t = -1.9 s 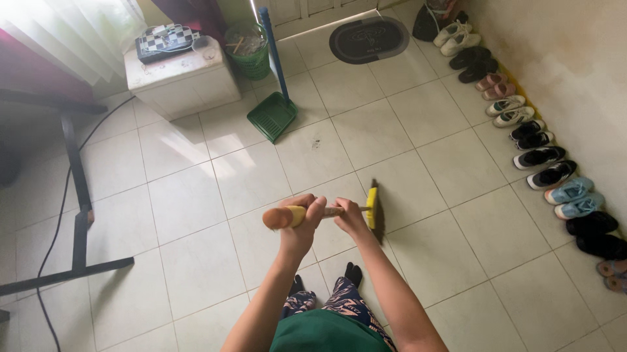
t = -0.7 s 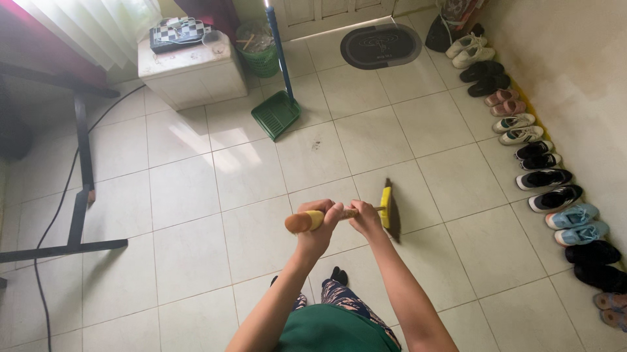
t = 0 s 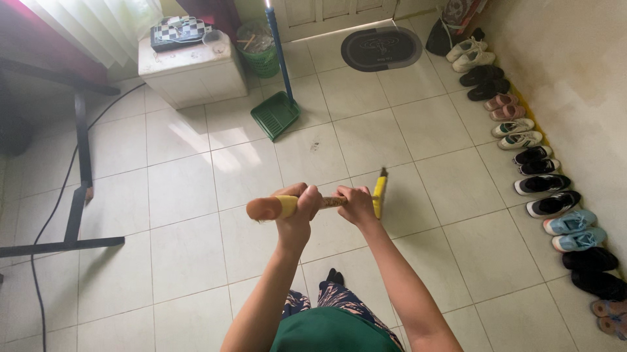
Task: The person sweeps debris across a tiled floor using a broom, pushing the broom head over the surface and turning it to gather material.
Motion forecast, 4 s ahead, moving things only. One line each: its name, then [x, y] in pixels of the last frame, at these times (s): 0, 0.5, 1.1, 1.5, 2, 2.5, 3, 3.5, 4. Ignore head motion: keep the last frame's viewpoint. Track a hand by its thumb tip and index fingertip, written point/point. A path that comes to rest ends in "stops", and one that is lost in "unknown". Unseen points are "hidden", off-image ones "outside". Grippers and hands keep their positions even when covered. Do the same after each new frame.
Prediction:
broom with yellow head and patterned handle: [335, 201] [343, 204] [323, 196] [327, 202] [303, 212] [311, 201] [299, 210] [231, 200] [232, 204]
left hand: [312, 188]/[305, 213] [329, 191]/[318, 214] [301, 181]/[294, 208] [304, 165]/[295, 188] [332, 193]/[318, 212] [277, 167]/[266, 191] [276, 179]/[260, 203] [230, 192]/[217, 211] [165, 163]/[156, 185]
right hand: [336, 199]/[339, 201] [349, 202]/[351, 204] [321, 190]/[328, 196] [335, 206]/[337, 210] [314, 207]/[316, 202] [318, 203]/[324, 206] [309, 214]/[313, 217] [271, 203]/[275, 206] [259, 205]/[263, 212]

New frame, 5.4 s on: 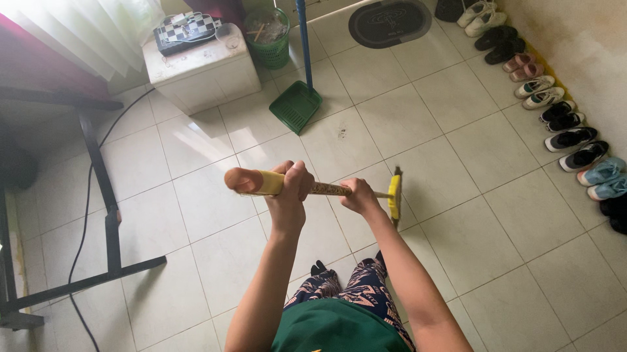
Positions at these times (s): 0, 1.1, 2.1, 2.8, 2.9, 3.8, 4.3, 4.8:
broom with yellow head and patterned handle: [337, 190] [391, 172] [443, 147] [451, 150] [453, 151] [459, 120] [457, 111] [459, 86]
left hand: [299, 163]/[294, 187] [373, 139]/[367, 163] [479, 115]/[474, 139] [469, 118]/[463, 140] [475, 118]/[469, 140] [469, 81]/[459, 103] [483, 71]/[472, 92] [487, 35]/[474, 59]
right hand: [342, 190]/[346, 195] [383, 178]/[387, 181] [408, 155]/[414, 159] [428, 157]/[437, 162] [427, 156]/[436, 162] [438, 132]/[442, 137] [437, 128]/[440, 132] [432, 104]/[439, 110]

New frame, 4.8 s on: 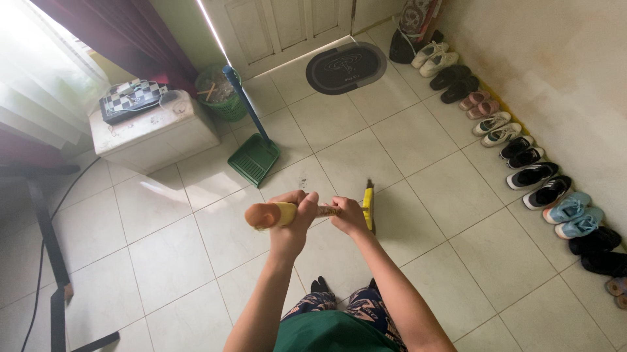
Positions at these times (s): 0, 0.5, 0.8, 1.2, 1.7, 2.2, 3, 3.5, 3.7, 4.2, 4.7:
broom with yellow head and patterned handle: [329, 210] [364, 183] [376, 173] [370, 159] [372, 151] [362, 158] [351, 163] [343, 160] [352, 160] [334, 192] [343, 172]
left hand: [314, 194]/[303, 220] [353, 166]/[347, 186] [375, 156]/[367, 175] [376, 133]/[373, 153] [363, 127]/[365, 146] [367, 128]/[369, 152] [353, 133]/[358, 157] [330, 138]/[338, 162] [339, 137]/[344, 161] [364, 145]/[359, 172] [331, 150]/[334, 176]
right hand: [327, 207]/[336, 212] [361, 182]/[369, 190] [369, 177]/[375, 181] [360, 169]/[359, 168] [370, 162]/[370, 160] [353, 171]/[354, 170] [346, 174]/[347, 173] [332, 168]/[340, 169] [345, 167]/[352, 167] [331, 179]/[341, 178] [339, 176]/[342, 176]

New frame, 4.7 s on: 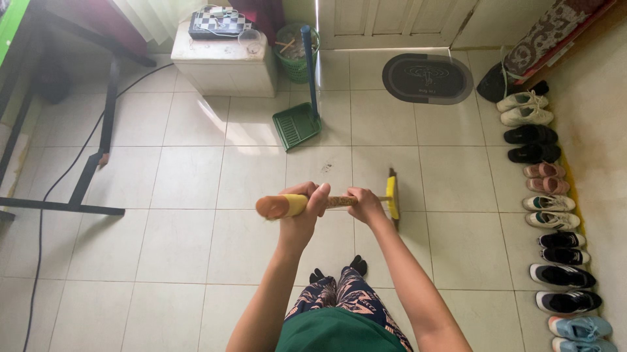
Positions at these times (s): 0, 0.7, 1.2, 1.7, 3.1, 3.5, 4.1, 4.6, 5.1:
broom with yellow head and patterned handle: [343, 201] [342, 203] [386, 186] [424, 167] [428, 155] [428, 150] [428, 145] [406, 153] [387, 154]
left hand: [326, 184]/[315, 211] [340, 200]/[324, 223] [376, 166]/[365, 191] [443, 153]/[429, 174] [447, 131]/[443, 156] [462, 128]/[453, 156] [443, 123]/[440, 146] [426, 131]/[421, 157] [403, 128]/[405, 153]
right hand: [347, 198]/[350, 199] [333, 200]/[341, 201] [380, 186]/[385, 189] [403, 171]/[410, 173] [414, 166]/[413, 162] [397, 160]/[403, 160] [411, 151]/[417, 151] [388, 163]/[392, 161] [366, 165]/[370, 164]

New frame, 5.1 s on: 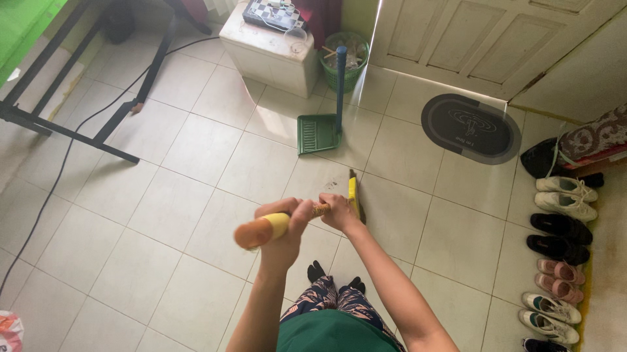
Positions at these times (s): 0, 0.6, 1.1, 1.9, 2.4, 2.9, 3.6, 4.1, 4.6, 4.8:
broom with yellow head and patterned handle: [321, 209] [334, 201] [315, 202] [357, 184] [391, 165] [394, 150] [406, 148] [401, 139] [387, 148] [385, 152]
left hand: [307, 201]/[301, 226] [317, 192]/[310, 215] [300, 194]/[294, 217] [335, 161]/[327, 184] [394, 143]/[385, 167] [397, 123]/[395, 148] [426, 123]/[422, 148] [405, 121]/[414, 141] [403, 123]/[407, 146] [401, 127]/[404, 150]
right hand: [319, 206]/[324, 206] [338, 198]/[345, 200] [315, 200]/[318, 199] [363, 182]/[365, 185] [384, 169]/[388, 170] [380, 156]/[383, 158] [389, 161]/[388, 158] [387, 143]/[391, 143] [377, 157]/[375, 156] [373, 161]/[371, 160]

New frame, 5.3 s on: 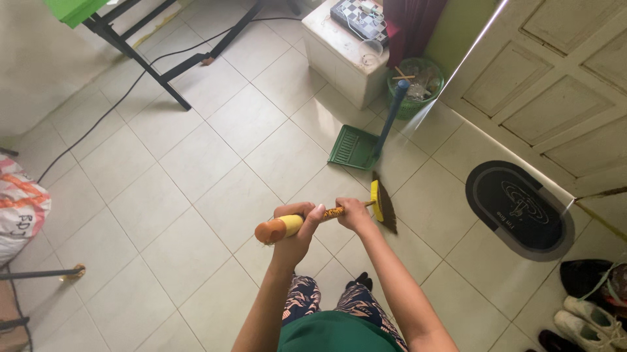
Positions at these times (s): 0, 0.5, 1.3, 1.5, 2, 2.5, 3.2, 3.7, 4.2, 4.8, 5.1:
broom with yellow head and patterned handle: [334, 212] [276, 204] [263, 209] [265, 214] [236, 212] [284, 230] [290, 257] [294, 260] [274, 252] [236, 213] [220, 200]
left hand: [321, 207]/[308, 229] [243, 196]/[231, 219] [209, 187]/[203, 205] [218, 197]/[205, 218] [183, 196]/[169, 216] [240, 201]/[227, 219] [260, 260]/[243, 276] [259, 236]/[250, 250] [247, 229]/[229, 249] [192, 186]/[173, 203] [167, 173]/[149, 191]
right hand: [341, 210]/[340, 209] [290, 205]/[289, 203] [293, 212]/[292, 211] [292, 215]/[291, 213] [256, 204]/[263, 209] [305, 229]/[307, 229] [300, 245]/[296, 238] [308, 253]/[313, 254] [287, 247]/[288, 248] [261, 218]/[262, 216] [251, 207]/[251, 205]

